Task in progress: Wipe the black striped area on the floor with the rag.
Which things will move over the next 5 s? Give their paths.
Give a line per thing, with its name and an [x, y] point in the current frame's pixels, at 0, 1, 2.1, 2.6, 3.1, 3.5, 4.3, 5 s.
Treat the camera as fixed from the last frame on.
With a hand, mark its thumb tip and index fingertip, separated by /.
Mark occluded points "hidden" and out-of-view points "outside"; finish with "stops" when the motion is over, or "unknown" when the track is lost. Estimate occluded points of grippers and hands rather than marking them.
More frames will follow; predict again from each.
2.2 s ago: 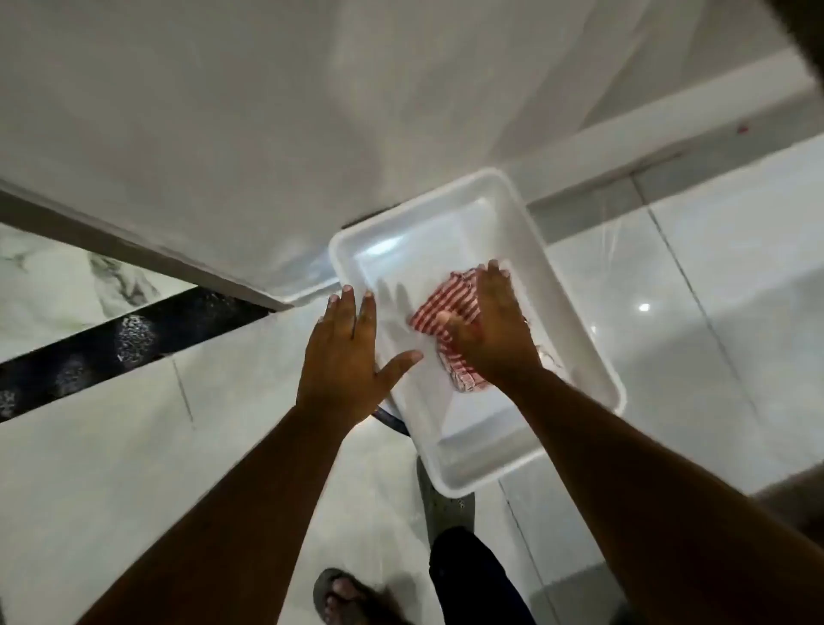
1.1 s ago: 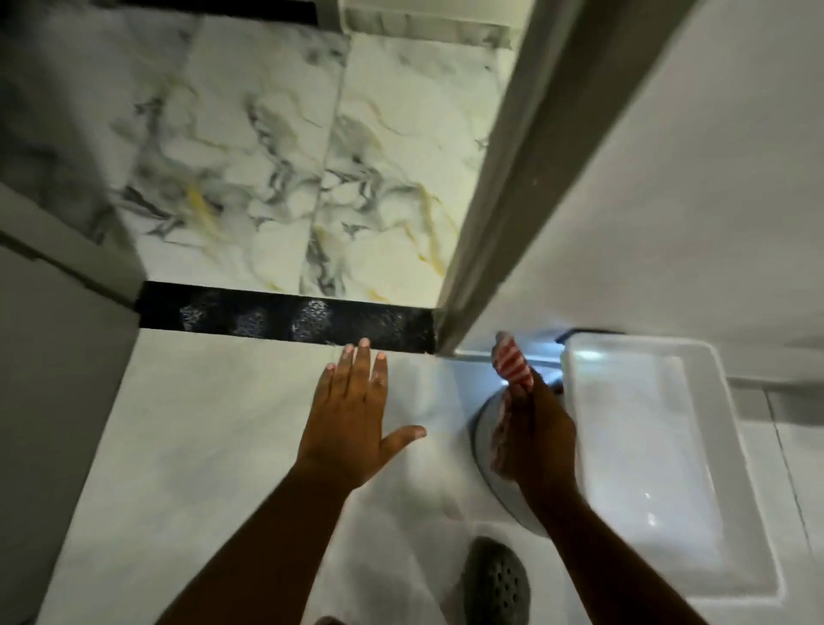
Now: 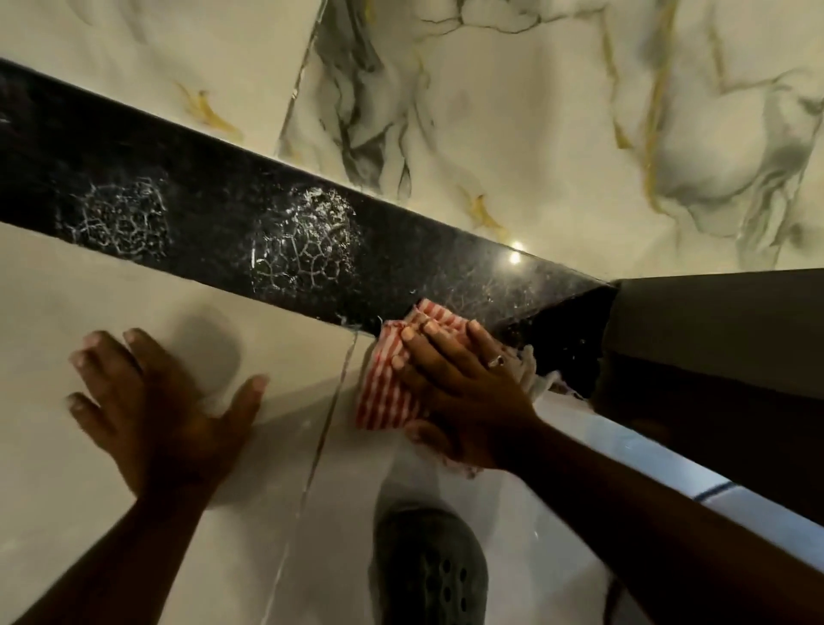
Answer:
red and white checkered rag: [435, 374] [549, 298] [410, 250] [320, 248] [230, 245] [294, 337] [194, 210] [217, 188]
left hand: [252, 378]/[129, 340] [253, 374]/[132, 334] [95, 336]/outside [97, 338]/outside [97, 333]/outside [85, 332]/outside [20, 324]/outside [12, 320]/outside
right hand: [411, 414]/[403, 355] [529, 301]/[564, 265] [382, 273]/[396, 216] unknown

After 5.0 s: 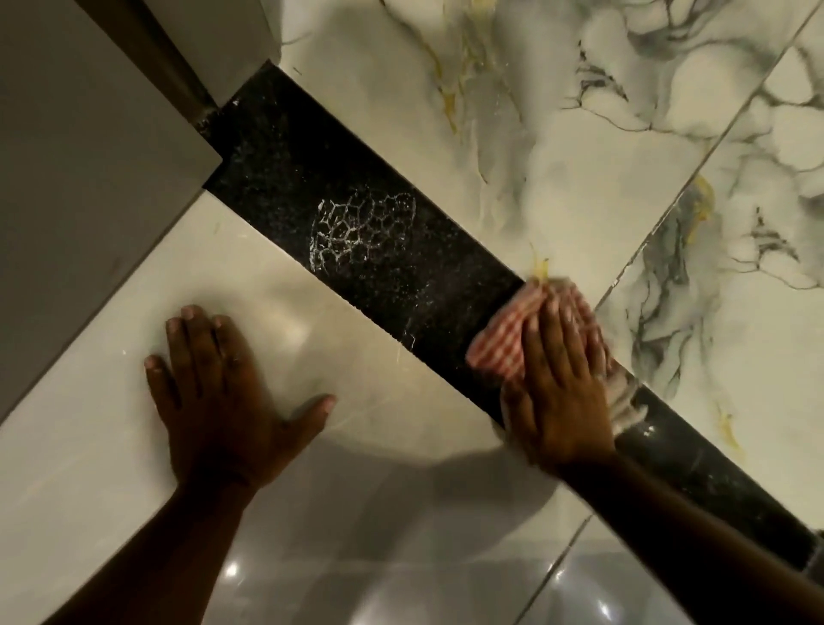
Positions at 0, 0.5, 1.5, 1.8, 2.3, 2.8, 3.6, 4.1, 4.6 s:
red and white checkered rag: [546, 350] [513, 267] [417, 226] [333, 275] [327, 230] [300, 184] [333, 201] [394, 199] [420, 232]
left hand: [325, 392]/[213, 323] [325, 395]/[211, 324] [327, 390]/[215, 323] [326, 393]/[216, 325] [331, 394]/[223, 326] [330, 401]/[228, 333] [327, 396]/[222, 332] [327, 399]/[220, 333] [327, 396]/[218, 327]
right hand: [508, 370]/[525, 317] [489, 288]/[509, 230] [391, 258]/[404, 200] [306, 323]/[295, 260] [287, 280]/[296, 215] [266, 237]/[269, 176] [311, 250]/[304, 191] [380, 245]/[371, 194] [405, 278]/[392, 226]

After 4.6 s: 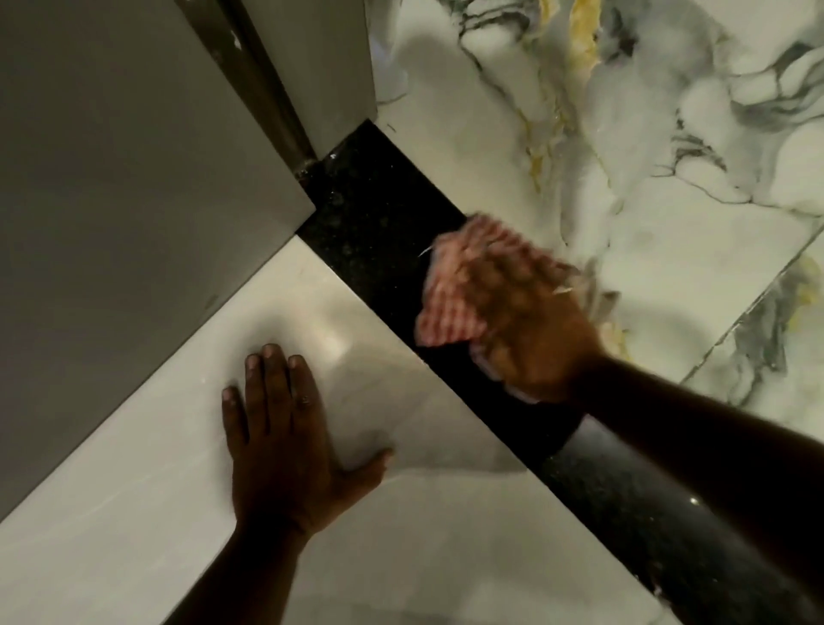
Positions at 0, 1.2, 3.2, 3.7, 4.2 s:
red and white checkered rag: [494, 291] [614, 351] hidden hidden outside
right hand: [475, 337]/[466, 281] [585, 371]/[605, 315] unknown

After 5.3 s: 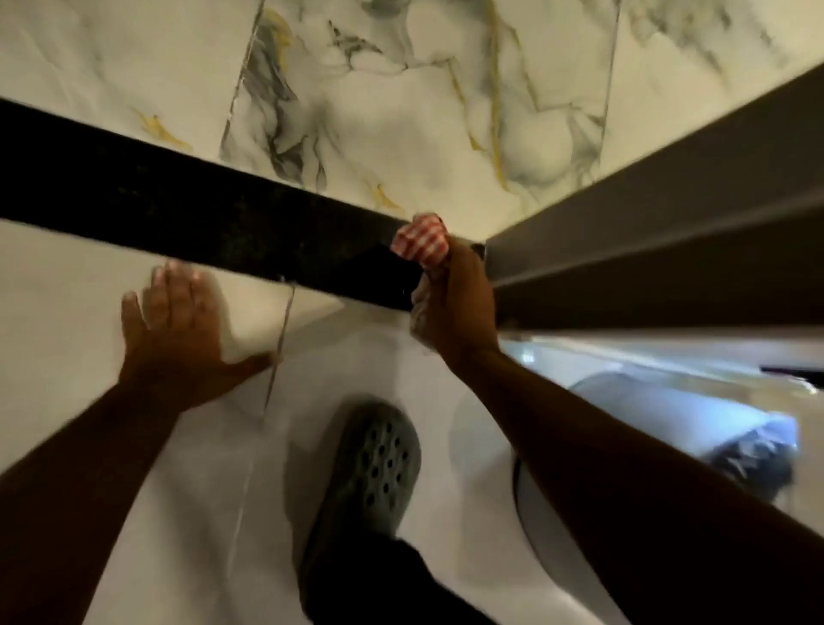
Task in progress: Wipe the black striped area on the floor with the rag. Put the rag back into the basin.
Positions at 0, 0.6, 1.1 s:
red and white checkered rag: [425, 260] outside outside
right hand: [437, 256]/[414, 258] outside outside

